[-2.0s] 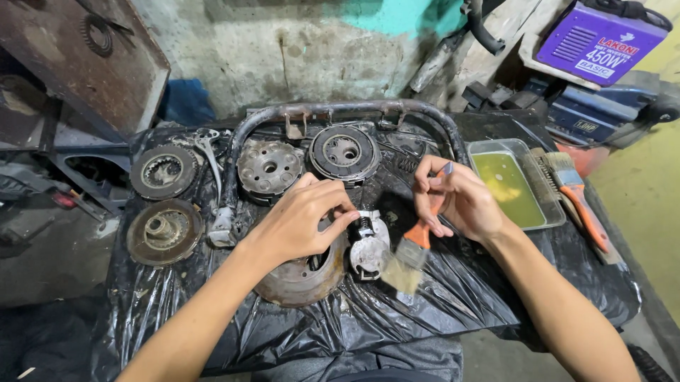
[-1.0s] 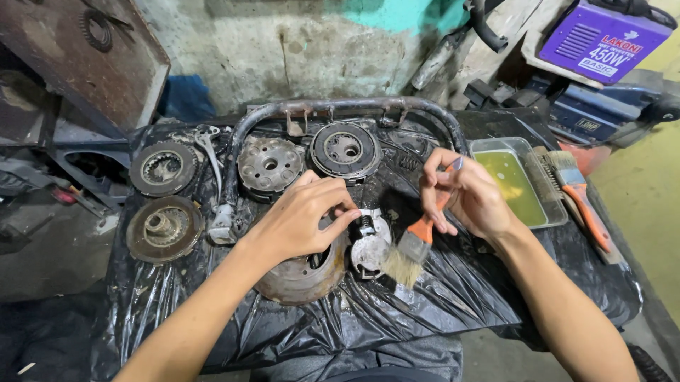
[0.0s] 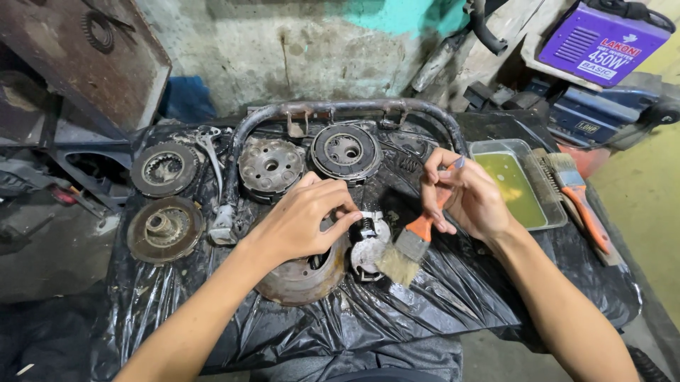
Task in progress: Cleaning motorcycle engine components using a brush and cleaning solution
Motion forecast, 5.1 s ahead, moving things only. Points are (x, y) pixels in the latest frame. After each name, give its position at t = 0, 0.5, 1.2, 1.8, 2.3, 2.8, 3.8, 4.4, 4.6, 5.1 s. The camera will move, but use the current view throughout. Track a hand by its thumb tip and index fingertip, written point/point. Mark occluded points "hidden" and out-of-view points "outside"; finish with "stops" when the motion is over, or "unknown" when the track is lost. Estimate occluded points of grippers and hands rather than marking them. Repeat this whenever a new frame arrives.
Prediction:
orange-handled paintbrush: (422, 226) (417, 214) (419, 216) (418, 215) (416, 225) (409, 217) (418, 223) (415, 218) (418, 225) (408, 213)

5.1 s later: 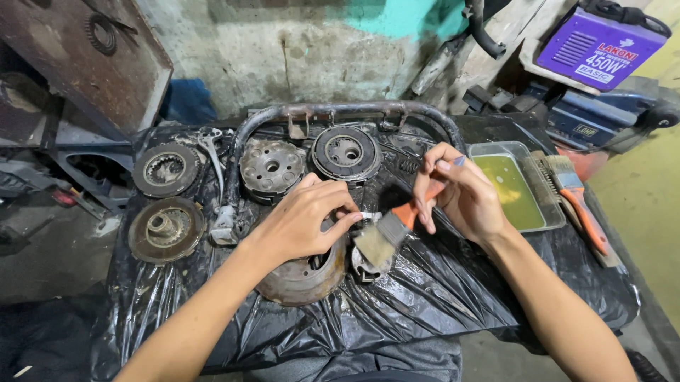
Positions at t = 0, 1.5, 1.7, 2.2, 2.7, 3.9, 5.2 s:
orange-handled paintbrush: (408, 213) (430, 209) (472, 213) hidden hidden (510, 181) (529, 168)
small silver engine part with spring: (369, 256) (373, 250) (374, 249) (373, 254) (372, 234) (408, 194) (416, 199)
left hand: (360, 219)/(350, 217) (359, 220)/(349, 218) (359, 220)/(348, 218) (360, 223)/(352, 218) (347, 199)/(345, 197) (333, 186)/(335, 185) (336, 188)/(336, 188)
right hand: (444, 162)/(426, 167) (470, 152)/(448, 146) (470, 156)/(454, 159) (366, 225)/(368, 217) (386, 222)/(386, 211) (455, 202)/(461, 206) (437, 205)/(440, 173)

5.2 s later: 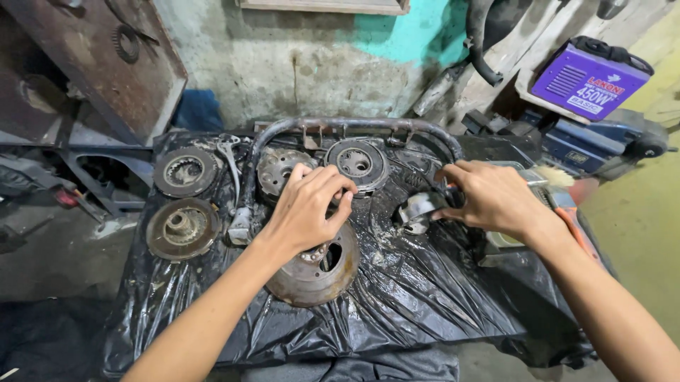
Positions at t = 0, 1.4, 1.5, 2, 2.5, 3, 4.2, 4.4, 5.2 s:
orange-handled paintbrush: (528, 185) (421, 234) (430, 237) (454, 228) (464, 192) (455, 168) (479, 168) (446, 178) (399, 223)
large rusty flywheel with two slots: (311, 261) (329, 262) (336, 262) (356, 263) stops
left hand: (350, 196)/(350, 195) (328, 181)/(323, 182) (328, 182)/(324, 182) (339, 191)/(332, 193) (353, 213)/(352, 209) (349, 221)/(342, 220) (347, 209)/(332, 219) (347, 209)/(332, 219) (344, 198)/(330, 212)
right hand: (442, 216)/(445, 187) (379, 278)/(374, 271) (390, 277)/(381, 269) (454, 241)/(420, 215) (473, 145)/(467, 137) (493, 122)/(488, 119) (525, 123)/(520, 117) (484, 134)/(482, 128) (422, 174)/(415, 174)

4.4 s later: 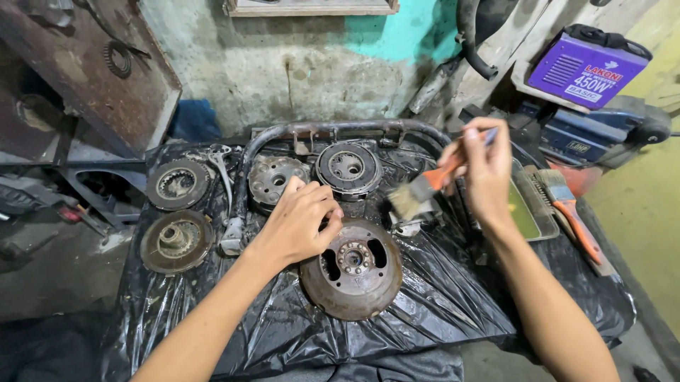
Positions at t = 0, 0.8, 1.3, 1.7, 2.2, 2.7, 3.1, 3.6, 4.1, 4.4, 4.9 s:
orange-handled paintbrush: (438, 177) (391, 226) (398, 206) (384, 216) (368, 261) (403, 247) (394, 251) (404, 249) (408, 207) (382, 200) (366, 210)
left hand: (339, 214)/(325, 225) (336, 203)/(323, 218) (334, 199)/(324, 213) (335, 197)/(329, 208) (337, 198)/(334, 204) (342, 204)/(337, 210) (342, 204)/(338, 209) (345, 206)/(340, 211) (343, 204)/(340, 205) (332, 191)/(336, 186) (324, 185)/(331, 178)
right hand: (473, 131)/(471, 125) (411, 176)/(405, 176) (426, 163)/(423, 160) (414, 175)/(409, 172) (387, 211)/(374, 212) (405, 198)/(398, 202) (402, 194)/(390, 200) (406, 193)/(396, 197) (441, 158)/(429, 161) (424, 173)/(414, 175) (402, 183)/(397, 187)

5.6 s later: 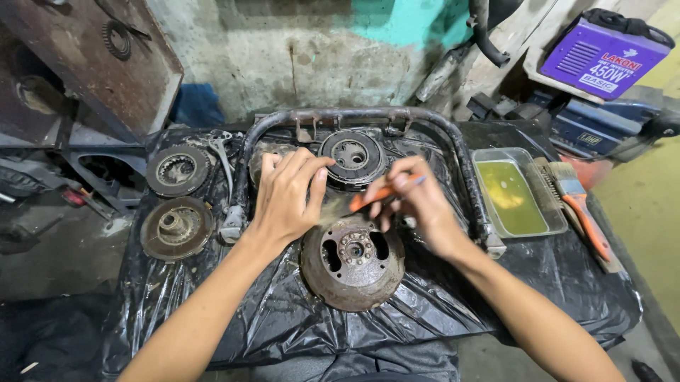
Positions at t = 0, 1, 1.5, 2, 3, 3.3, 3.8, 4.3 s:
orange-handled paintbrush: (361, 202) (344, 260) (337, 235) (342, 275) (345, 250) (352, 241) (362, 259) (362, 260)
right hand: (398, 177)/(392, 176) (375, 232)/(366, 232) (349, 254)/(333, 248) (361, 276)/(350, 282) (369, 234)/(361, 218) (375, 223)/(369, 209) (378, 227)/(373, 218) (379, 228)/(373, 218)

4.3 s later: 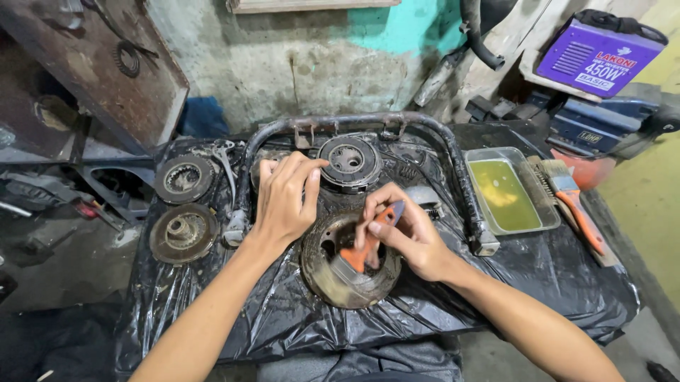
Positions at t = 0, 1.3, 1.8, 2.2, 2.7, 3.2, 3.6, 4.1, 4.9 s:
orange-handled paintbrush: (356, 257) (366, 254) (354, 253) (374, 271) (350, 261) (391, 250) (401, 238) (403, 189) (406, 228)
right hand: (371, 225)/(365, 217) (378, 216)/(370, 205) (372, 220)/(362, 209) (371, 231)/(359, 224) (369, 228)/(352, 217) (392, 206)/(380, 205) (401, 190)/(390, 188) (435, 153)/(427, 153) (417, 188)/(408, 191)

